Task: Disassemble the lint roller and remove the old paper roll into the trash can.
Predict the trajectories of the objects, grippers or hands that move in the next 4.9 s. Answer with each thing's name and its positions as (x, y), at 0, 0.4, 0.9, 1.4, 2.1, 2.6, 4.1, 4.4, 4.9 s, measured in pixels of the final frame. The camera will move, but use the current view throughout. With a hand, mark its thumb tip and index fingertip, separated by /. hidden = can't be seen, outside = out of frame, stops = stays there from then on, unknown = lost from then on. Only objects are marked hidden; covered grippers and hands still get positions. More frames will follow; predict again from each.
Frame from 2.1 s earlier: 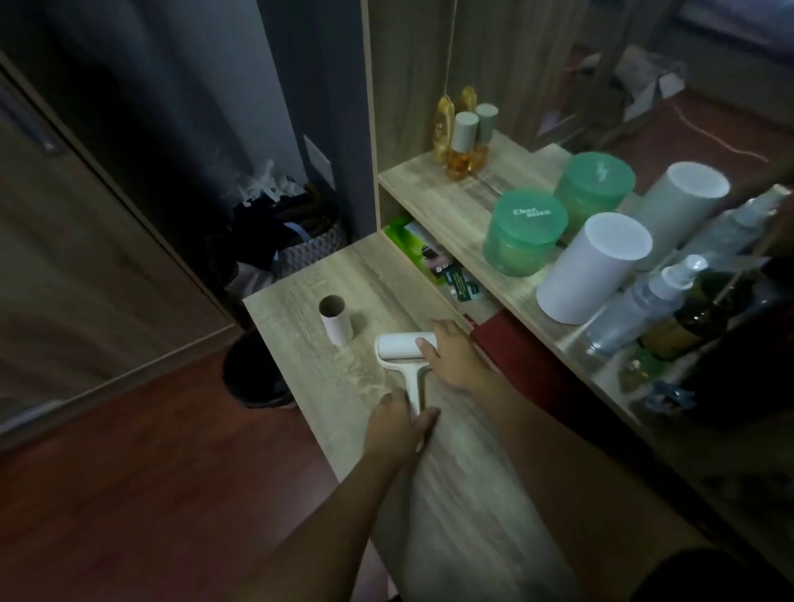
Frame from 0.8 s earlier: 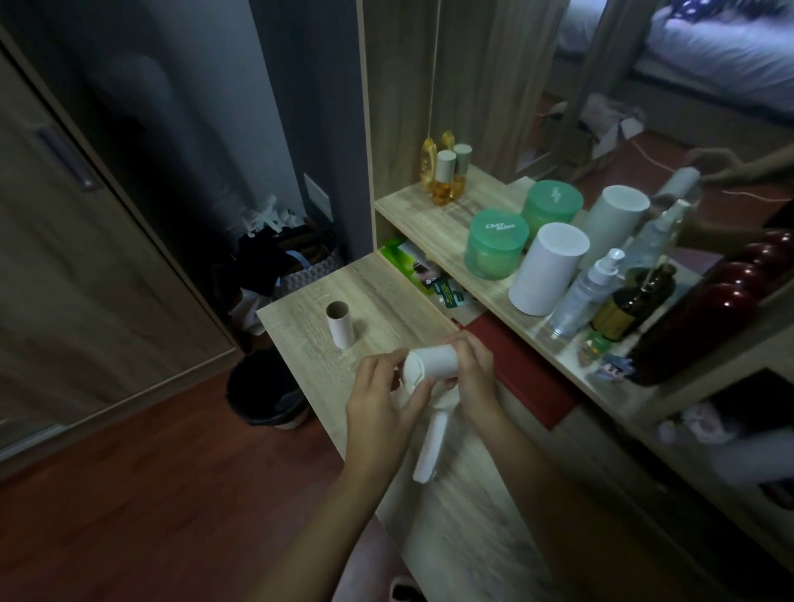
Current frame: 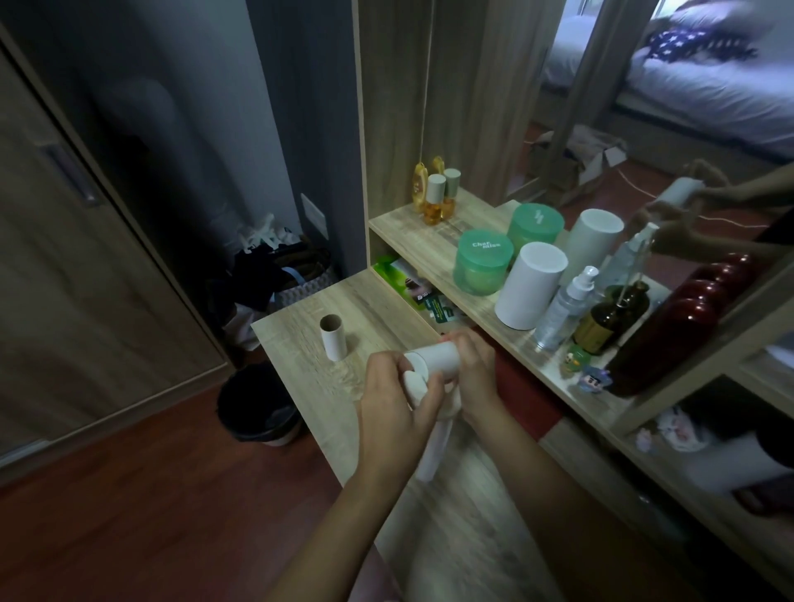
white lint roller handle: (439, 429) (430, 416) (436, 403) (427, 413) (428, 419) (433, 426) (433, 445) stops
white paper roll: (434, 361) (415, 355) (407, 356) (393, 370) (394, 376) (393, 384) (375, 359) (374, 366) (369, 377)
round white end cap: hidden hidden hidden hidden hidden hidden (399, 343) (398, 350) (394, 364)
left hand: (438, 371)/(411, 363) (409, 352)/(382, 328) (375, 355)/(386, 348) (375, 367)/(390, 369) (370, 368)/(380, 372) (371, 377)/(383, 380) (352, 357)/(361, 356) (351, 361)/(363, 363) (347, 370)/(357, 374)
right hand: (454, 339)/(439, 343) (448, 335)/(435, 341) (441, 343)/(437, 327) (423, 345)/(406, 331) (422, 351)/(405, 343) (421, 356)/(402, 346) (459, 403)/(455, 401) (430, 359)/(425, 346) (393, 378)/(384, 347)

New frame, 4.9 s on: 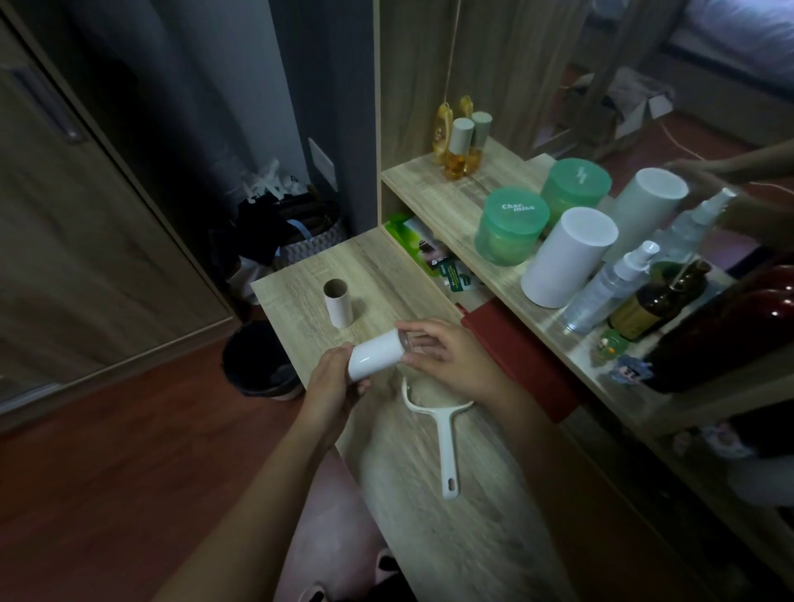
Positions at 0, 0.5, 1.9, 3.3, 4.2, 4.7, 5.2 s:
white paper roll: (376, 354) (357, 351) (388, 356) (419, 344) (241, 360) (281, 368) (281, 371)
round white end cap: (404, 341) (404, 342) (380, 407) stops
left hand: (351, 344)/(362, 348) (323, 346)/(333, 351) (376, 366)/(354, 338) (374, 379)/(358, 351) (166, 321)/(163, 317) (229, 339)/(221, 338) (231, 345)/(230, 350)
right hand: (402, 358)/(394, 324) (395, 365)/(399, 327) (397, 378)/(388, 335) (419, 352)/(420, 325) (188, 347)/(214, 346) (250, 356)/(264, 362) (262, 357)/(278, 358)

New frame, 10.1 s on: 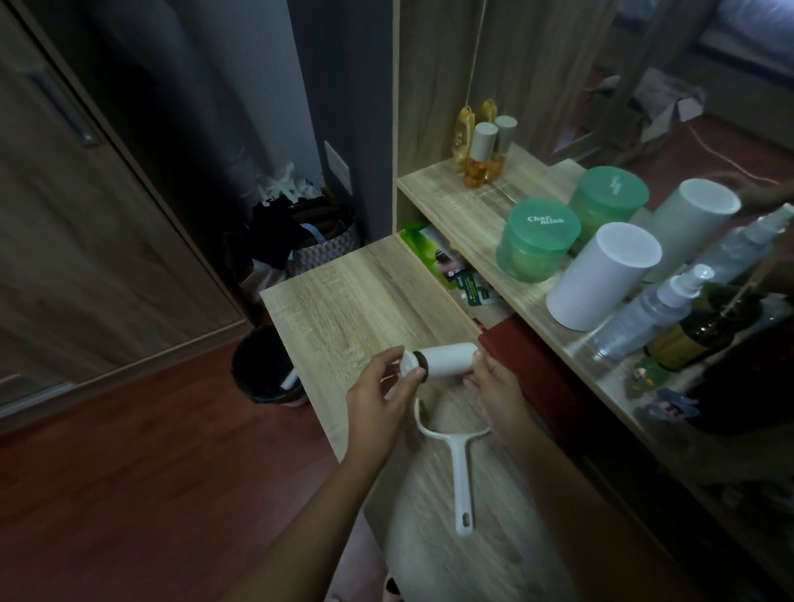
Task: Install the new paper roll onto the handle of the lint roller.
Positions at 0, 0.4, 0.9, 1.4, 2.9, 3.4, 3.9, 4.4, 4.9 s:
white lint roller handle: (458, 451) (458, 451) (458, 451) (458, 451) (458, 451) (459, 453) (466, 417) (469, 398) (467, 401)
white paper roll: (445, 361) (440, 360) (435, 355) (432, 356) (427, 353) (433, 357) (422, 356) (417, 363) (414, 375)
round white end cap: (409, 365) (409, 365) (399, 354) (394, 355) hidden hidden hidden hidden hidden
left hand: (417, 372)/(404, 350) (420, 375)/(405, 351) (406, 366)/(404, 354) (399, 366)/(401, 357) (425, 378)/(420, 352) (430, 380)/(423, 355) (420, 382)/(416, 363) (414, 388)/(413, 372) (418, 404)/(385, 327)
right hand: (473, 354)/(461, 349) (466, 354)/(454, 351) (465, 353)/(456, 344) (461, 355)/(451, 349) (468, 349)/(475, 341) (473, 422)/(507, 437) (475, 374)/(468, 372) (467, 350)/(460, 349) (457, 355)/(449, 341)

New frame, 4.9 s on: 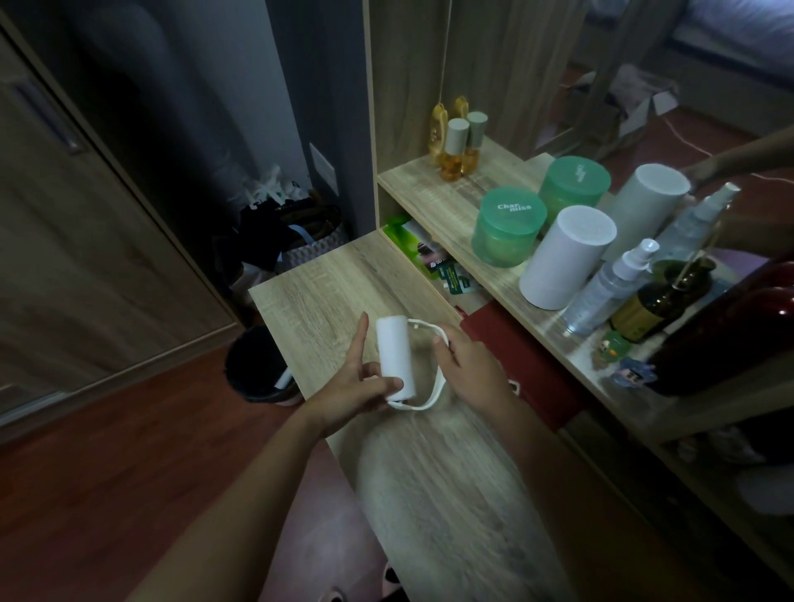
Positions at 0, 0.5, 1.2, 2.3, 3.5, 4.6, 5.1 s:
white lint roller handle: (443, 375) (439, 375) (439, 378) (421, 388) (421, 400) (406, 401) (406, 394)
white paper roll: (396, 357) (389, 357) (389, 364) (379, 363) (375, 355) (377, 360) (373, 351)
left hand: (400, 384)/(367, 313) (395, 376)/(377, 319) (395, 387)/(382, 329) (394, 344)/(389, 328) (406, 352)/(385, 325) (399, 374)/(392, 335) (398, 362)/(378, 305)
right hand: (436, 336)/(429, 325) (432, 335)/(422, 324) (432, 335)/(422, 324) (421, 337)/(423, 337) (415, 335)/(411, 352) (408, 333)/(404, 363) (413, 325)/(395, 329)

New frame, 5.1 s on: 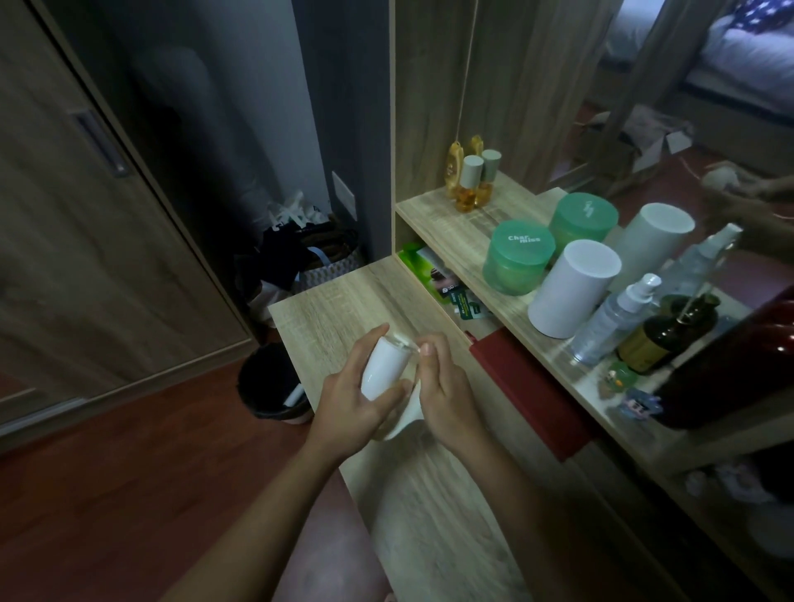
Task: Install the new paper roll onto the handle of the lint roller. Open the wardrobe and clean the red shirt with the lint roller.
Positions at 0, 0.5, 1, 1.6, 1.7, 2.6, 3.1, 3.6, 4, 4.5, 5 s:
white lint roller handle: (414, 408) (414, 416) (415, 419) (412, 425) (412, 425) (301, 363) (75, 284) (101, 175) (126, 128) (75, 118) outside
white paper roll: (385, 369) (385, 372) (387, 374) (389, 380) (389, 379) (278, 318) (54, 240) (85, 138) (116, 99) (66, 86) outside
round white end cap: (397, 341) (399, 347) (401, 349) (403, 356) (402, 355) (320, 298) (98, 222) (116, 126) (140, 88) (89, 74) outside
round white end cap: hidden hidden hidden hidden hidden hidden (4, 257) (49, 150) (88, 108) (37, 96) outside
wooden sliding wardrobe door: (99, 254) (99, 254) (99, 254) (99, 254) (99, 254) (99, 254) (99, 254) (99, 254) outside outside outside
left hand: (408, 381)/(391, 325) (410, 382)/(391, 336) (412, 384)/(395, 337) (411, 387)/(393, 337) (410, 388)/(393, 338) (262, 334)/(257, 306) outside (59, 172)/(62, 162) (94, 175)/(93, 167) (59, 164)/(54, 170) outside
right hand: (423, 346)/(407, 349) (424, 374)/(415, 337) (424, 377)/(410, 343) (422, 383)/(406, 351) (420, 386)/(409, 350) (295, 341)/(286, 376) (87, 255)/(65, 300) (102, 147)/(91, 176) (119, 115)/(124, 135) (69, 102)/(74, 124) outside

